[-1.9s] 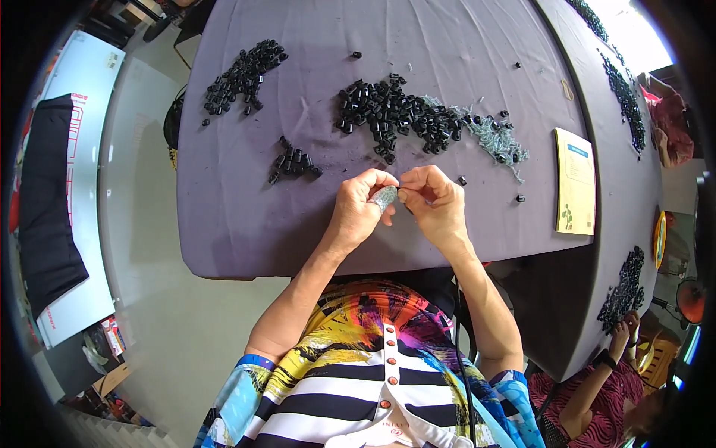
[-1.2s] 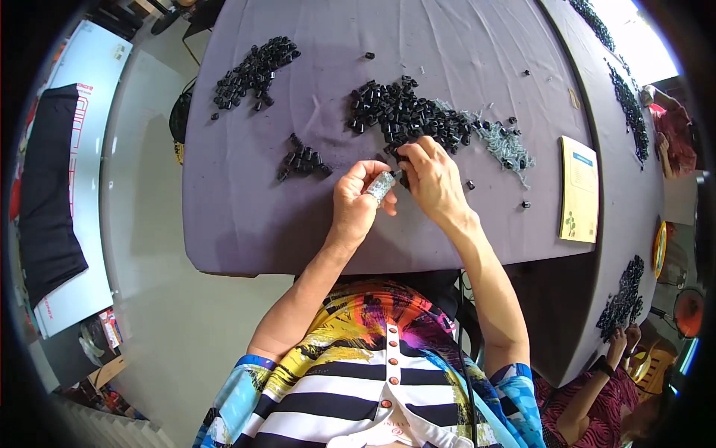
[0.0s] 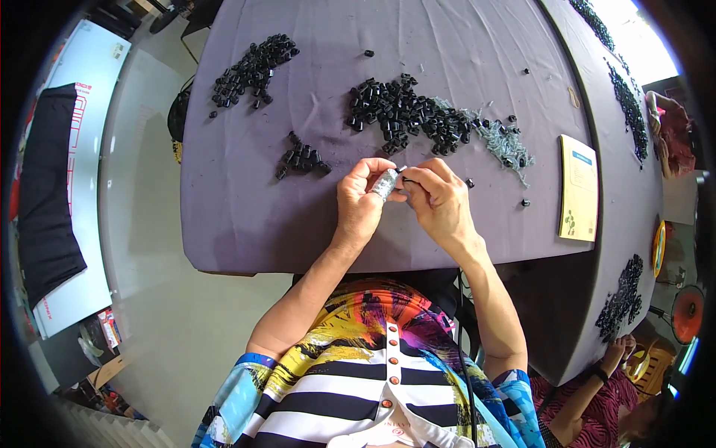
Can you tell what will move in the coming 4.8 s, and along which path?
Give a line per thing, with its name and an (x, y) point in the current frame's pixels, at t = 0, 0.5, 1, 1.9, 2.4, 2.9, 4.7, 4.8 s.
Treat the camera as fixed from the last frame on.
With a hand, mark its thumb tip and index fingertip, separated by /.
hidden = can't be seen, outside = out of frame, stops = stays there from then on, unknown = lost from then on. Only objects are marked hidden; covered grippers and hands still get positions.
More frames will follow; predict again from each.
black plastic sleeve: (407, 180) (411, 172) (407, 176) hidden hidden hidden (331, 165) (331, 165)
left hand: (387, 173)/(391, 164) (391, 180)/(399, 170) (393, 177)/(401, 167) (380, 201)/(386, 201) (376, 203)/(385, 204) (375, 201)/(384, 204) (385, 176)/(390, 166) (387, 180)/(395, 170)
right hand: (415, 186)/(406, 174) (418, 175)/(409, 162) (412, 177)/(402, 164) (395, 209)/(393, 195) (394, 207)/(390, 196) (395, 204)/(391, 198) (500, 157)/(499, 153) (500, 159)/(498, 152)

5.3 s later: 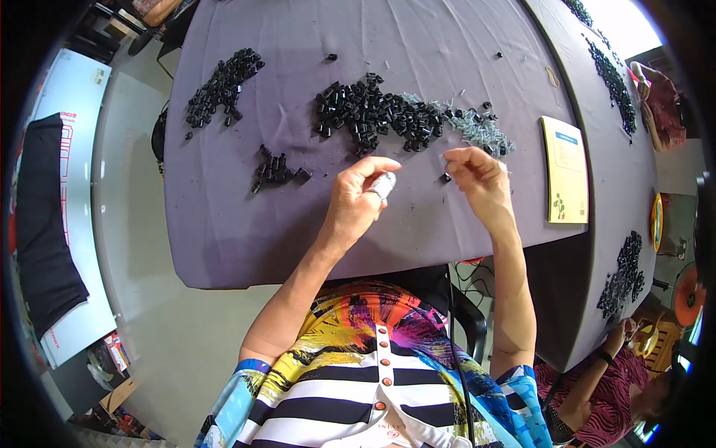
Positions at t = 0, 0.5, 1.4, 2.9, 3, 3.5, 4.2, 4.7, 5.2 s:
small black plastic cap: hidden hidden hidden (413, 179) (411, 180) (409, 185) (402, 191) (400, 191) (380, 188)
thin grey plastic pin: hidden (423, 167) (421, 169) (419, 177) (418, 178) (414, 185) (405, 191) (388, 185) (372, 180)
left hand: (385, 180)/(397, 166) (408, 169)/(418, 169) (408, 170)/(413, 170) (404, 174)/(413, 170) (402, 175)/(413, 169) (398, 182)/(406, 177) (392, 188)/(401, 184) (390, 189)/(400, 184) (369, 189)/(380, 182)
right hand: (452, 167)/(445, 157) (433, 179)/(426, 170) (424, 175)/(427, 174) (422, 178)/(419, 175) (424, 178)/(422, 175) (419, 188)/(418, 187) (413, 194)/(412, 189) (411, 198)/(407, 189) (387, 193)/(386, 185)

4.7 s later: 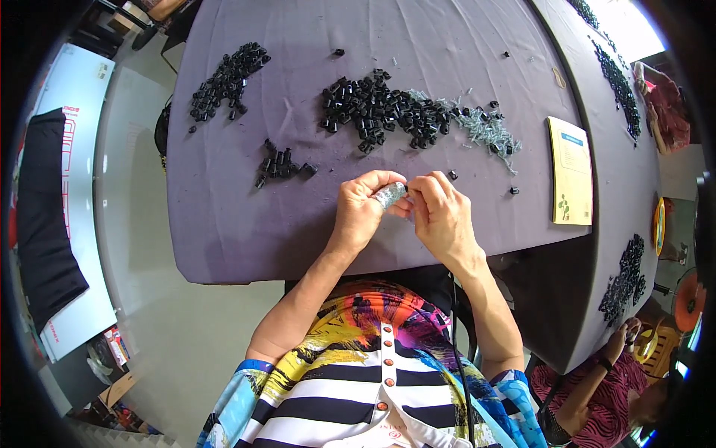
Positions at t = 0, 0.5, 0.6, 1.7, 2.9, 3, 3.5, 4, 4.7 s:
small black plastic cap: (406, 188) (386, 185) (368, 175) (370, 170) (375, 173) (376, 174) hidden hidden hidden
thin grey plastic pin: (394, 182) (378, 176) (374, 175) (376, 168) hidden hidden hidden hidden hidden
left hand: (396, 186)/(407, 181) (375, 185)/(386, 179) (359, 178)/(365, 167) (362, 172)/(366, 164) (367, 177)/(373, 168) (367, 179)/(374, 170) (366, 175)/(374, 163) (375, 192)/(384, 181) (370, 198)/(380, 195)
right hand: (417, 195)/(414, 186) (393, 190)/(392, 182) (387, 178)/(382, 166) (407, 149)/(399, 137) (385, 169)/(380, 162) (384, 171)/(378, 166) (384, 179)/(380, 169) (392, 197)/(383, 177) (386, 197)/(385, 190)

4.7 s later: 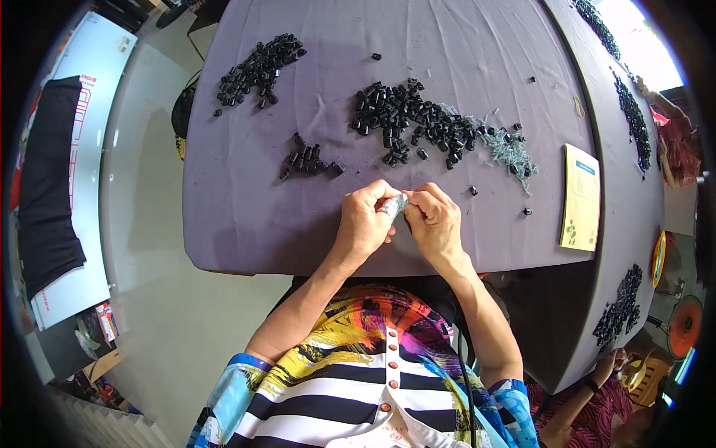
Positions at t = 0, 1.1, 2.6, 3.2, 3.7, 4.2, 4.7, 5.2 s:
black plastic sleeve: (422, 153) (422, 153) (422, 153) (422, 153) (422, 153) (424, 158) (432, 176) (422, 186)
left hand: (391, 204)/(401, 202) (343, 172)/(346, 164) (410, 194)/(418, 189) (412, 199)/(421, 194) (412, 197)/(421, 193) (405, 186)/(411, 179) (406, 187)/(413, 179) (409, 192)/(418, 184)
right hand: (406, 205)/(406, 198) (494, 166)/(490, 160) (427, 192)/(431, 181) (433, 201)/(431, 192) (431, 196)/(431, 187) (435, 170)/(431, 156) (436, 179)/(430, 169) (426, 188)/(422, 182)

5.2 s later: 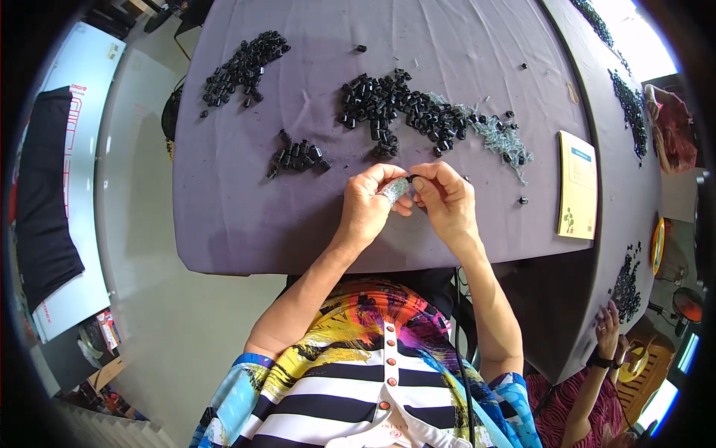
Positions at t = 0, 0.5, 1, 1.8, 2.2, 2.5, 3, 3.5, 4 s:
left hand: (400, 184)/(408, 176) (399, 185)/(409, 179) (396, 188)/(405, 174) (396, 190)/(398, 192) (390, 190)/(399, 191) (388, 194)/(398, 194) (398, 193)/(393, 190) (321, 161)/(321, 156) (385, 145)/(388, 137)
right hand: (417, 180)/(412, 174) (413, 184)/(409, 177) (414, 192)/(407, 177) (409, 195)/(405, 187) (406, 194)/(407, 193) (407, 197)/(405, 192) (482, 160)/(482, 151) (488, 149)/(487, 145) (490, 152)/(490, 150)

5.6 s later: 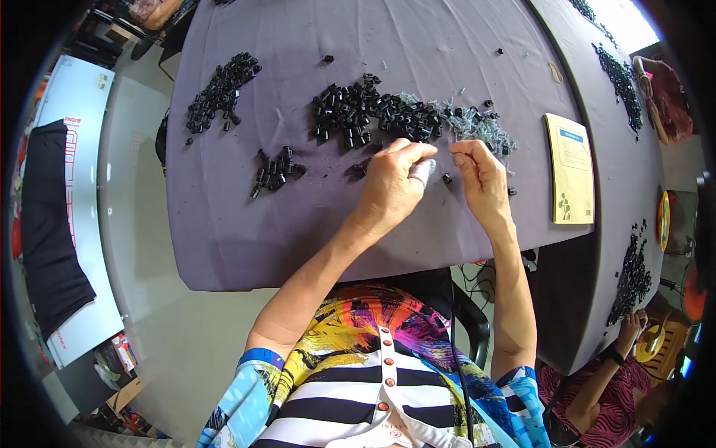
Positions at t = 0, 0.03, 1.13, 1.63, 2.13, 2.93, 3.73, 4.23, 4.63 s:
small black plastic cap: hidden hidden hidden hidden hidden (415, 180) (408, 186) (391, 198) (365, 178)
thin grey plastic pin: hidden hidden hidden (444, 172) (434, 175) (418, 180) (412, 186) (394, 198) (370, 177)
left hand: (425, 161)/(433, 148) (428, 162)/(436, 150) (427, 167)/(436, 173) (423, 173)/(430, 173) (416, 159)/(411, 156) (406, 179)/(416, 173) (398, 187)/(406, 177) (383, 200)/(392, 192) (356, 182)/(359, 172)
right hand: (463, 154)/(460, 147) (460, 155)/(457, 148) (463, 162)/(456, 145) (453, 176)/(452, 173) (464, 172)/(465, 169) (421, 182)/(419, 180) (416, 190)/(416, 183) (398, 200)/(402, 189) (397, 152)/(384, 140)

